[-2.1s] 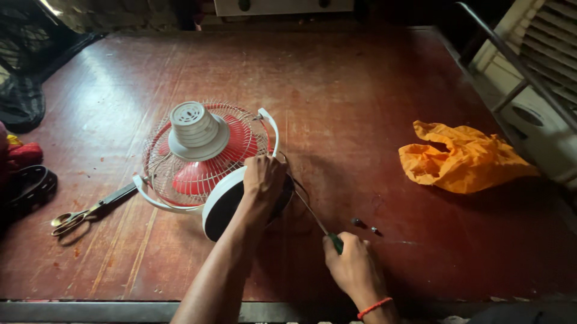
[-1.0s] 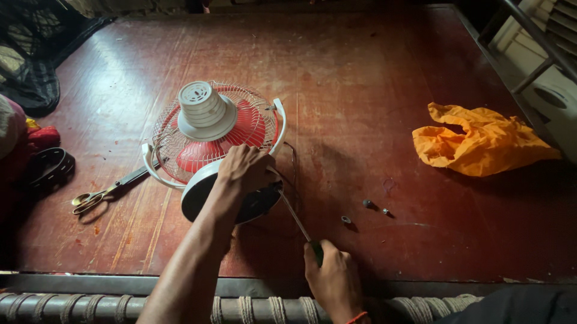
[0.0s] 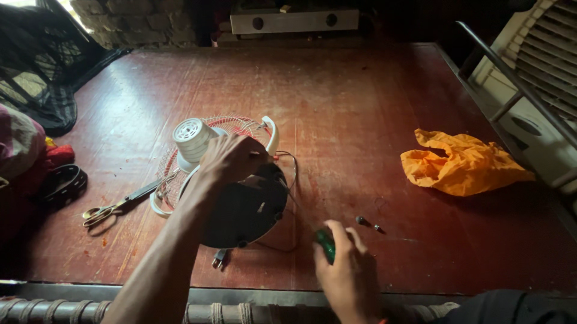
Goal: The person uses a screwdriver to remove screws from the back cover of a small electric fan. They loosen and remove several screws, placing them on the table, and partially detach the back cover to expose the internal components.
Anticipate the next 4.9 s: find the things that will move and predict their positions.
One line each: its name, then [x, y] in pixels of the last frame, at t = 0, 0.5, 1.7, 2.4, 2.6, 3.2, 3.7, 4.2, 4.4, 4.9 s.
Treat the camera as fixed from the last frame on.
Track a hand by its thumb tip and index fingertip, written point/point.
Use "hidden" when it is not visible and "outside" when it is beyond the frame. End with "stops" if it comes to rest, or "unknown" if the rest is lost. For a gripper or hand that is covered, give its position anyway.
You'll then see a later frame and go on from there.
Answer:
small red and white electric fan: [221, 180] [221, 182] [212, 183] stops
green-handled screwdriver: [316, 231] [318, 219] [312, 227] [317, 224] [318, 231] [322, 224] [310, 220] [315, 218] [318, 219] [317, 224]
left hand: [266, 159]/[266, 158] [276, 163]/[271, 159] [273, 167]/[265, 162] [273, 171]/[270, 169] [276, 173]/[270, 170] [275, 172]/[268, 169] [273, 171]/[269, 168] [275, 171]/[269, 168] [275, 171]/[268, 168] [274, 176]/[267, 171]
right hand: [317, 241]/[325, 221] [321, 232]/[321, 213] [319, 239]/[321, 221] [334, 226]/[331, 233] [335, 232]/[330, 239] [338, 231]/[334, 228] [322, 236]/[321, 219] [326, 232]/[327, 217] [332, 231]/[331, 222] [325, 242]/[328, 226]

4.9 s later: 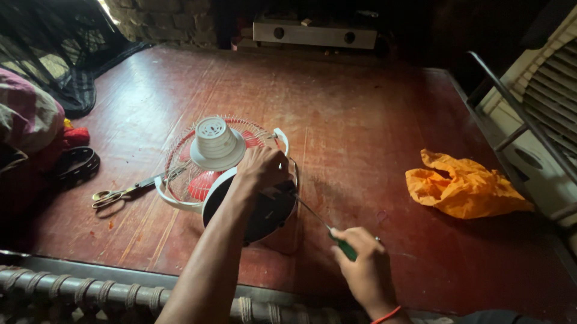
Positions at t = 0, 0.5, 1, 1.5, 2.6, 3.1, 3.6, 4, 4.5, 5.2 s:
green-handled screwdriver: [328, 228] [327, 233] [330, 236] [328, 237] [329, 241] [332, 239] [335, 243] [343, 224] [318, 191] [342, 235]
right hand: [334, 246]/[339, 231] [338, 243]/[337, 236] [346, 242]/[341, 247] [336, 246]/[336, 244] [338, 248]/[339, 245] [340, 256]/[343, 242] [345, 253]/[346, 247] [333, 230]/[330, 229] [293, 198]/[302, 207] [334, 244]/[344, 250]

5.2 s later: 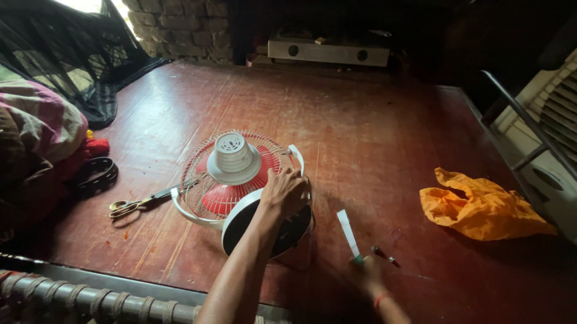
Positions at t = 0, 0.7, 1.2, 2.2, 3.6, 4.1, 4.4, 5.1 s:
small red and white electric fan: [244, 192] [246, 184] [264, 176] [238, 193] [239, 199] [239, 199] [236, 199] [233, 200]
green-handled screwdriver: [355, 252] [326, 231] [328, 191] [279, 143] [299, 242] [299, 241] [297, 238] [294, 228]
left hand: [306, 199]/[302, 191] [296, 163]/[282, 164] [283, 129]/[279, 132] [225, 205]/[216, 206] [259, 195]/[250, 176] [260, 197]/[252, 176] [260, 197]/[252, 177] [261, 199]/[258, 181]
right hand: [347, 261]/[357, 268] [315, 248]/[317, 246] [298, 205]/[303, 200] [278, 178]/[286, 162] [304, 260]/[305, 241] [304, 257]/[305, 239] [300, 248]/[303, 233] [306, 252]/[296, 228]

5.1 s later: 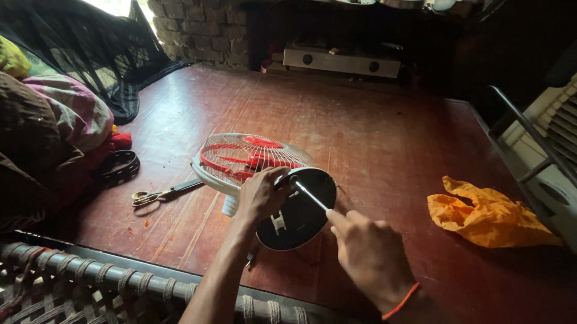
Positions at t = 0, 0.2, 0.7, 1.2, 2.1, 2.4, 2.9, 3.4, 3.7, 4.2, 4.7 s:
green-handled screwdriver: [327, 210] [328, 211] [337, 220] [333, 218] [335, 220] [334, 220] [330, 216] [328, 210] stops
left hand: [292, 186]/[289, 169] [294, 186]/[287, 170] [292, 192]/[290, 171] [289, 189]/[292, 169] [286, 187]/[292, 167] [285, 188]/[293, 167] [288, 183]/[292, 168] [288, 182]/[291, 172] [286, 181]/[288, 169] [286, 177]/[289, 169] [282, 177]/[289, 167]
right hand: [338, 231]/[329, 210] [348, 236]/[327, 205] [350, 231]/[352, 229] [346, 237]/[349, 225] [363, 228]/[360, 225] [349, 229]/[354, 226] [352, 228]/[356, 222] [343, 229]/[353, 213] [349, 223]/[353, 217] [348, 222]/[353, 214] [349, 222]/[353, 208]

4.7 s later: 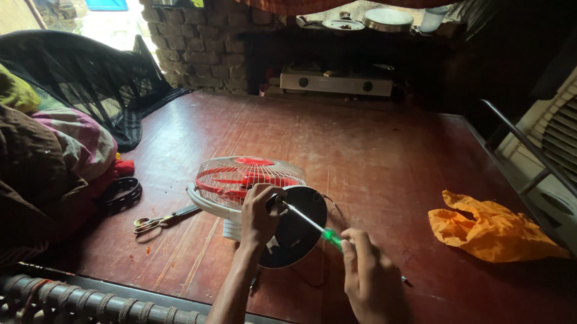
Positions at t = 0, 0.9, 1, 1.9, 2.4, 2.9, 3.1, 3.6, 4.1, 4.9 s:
green-handled screwdriver: [323, 230] [322, 225] [324, 226] [319, 228] [321, 230] [322, 239] [325, 235] [326, 236] [331, 243] [336, 270]
small black rubber foot with screw: [279, 200] [279, 198] [279, 198] [277, 199] [277, 202] [278, 203] [279, 200] [279, 201] [284, 204] [290, 209]
left hand: [277, 202]/[282, 193] [282, 204]/[283, 193] [285, 203]/[284, 193] [279, 205]/[282, 194] [280, 206]/[282, 196] [280, 206]/[282, 196] [281, 204]/[282, 196] [279, 206]/[282, 197] [284, 207]/[285, 198] [281, 215]/[286, 200]
right hand: [342, 245]/[345, 231] [344, 247]/[345, 233] [343, 245]/[345, 228] [339, 243]/[342, 232] [341, 244]/[344, 234] [340, 245]/[342, 240] [338, 254]/[339, 243] [339, 254]/[343, 243] [347, 262]/[343, 240] [340, 284]/[343, 277]

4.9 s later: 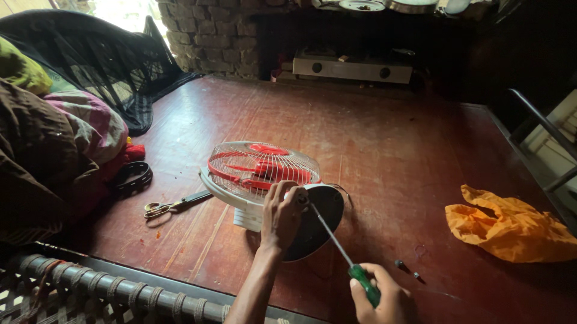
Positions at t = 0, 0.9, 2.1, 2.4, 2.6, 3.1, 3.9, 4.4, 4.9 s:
small red and white electric fan: [272, 195] [272, 193] [274, 195] [277, 196] [277, 198] [271, 192] [270, 191] [265, 192] [262, 190]
green-handled screwdriver: [350, 263] [325, 190] [378, 257] [373, 248] [356, 241] [358, 243] [354, 237] [353, 237] [349, 239]
left hand: [295, 204]/[300, 189] [304, 204]/[305, 196] [306, 216]/[308, 191] [311, 218]/[311, 201] [309, 211]/[309, 200] [288, 196]/[290, 182] [287, 196]/[286, 179] [298, 205]/[294, 181] [313, 202]/[302, 193]
right hand: [353, 277]/[357, 270] [305, 204]/[305, 202] [372, 267]/[374, 266] [363, 259]/[366, 260] [355, 252]/[355, 250] [362, 249]/[362, 239] [358, 242]/[358, 233] [359, 242]/[358, 235] [353, 245]/[353, 234]

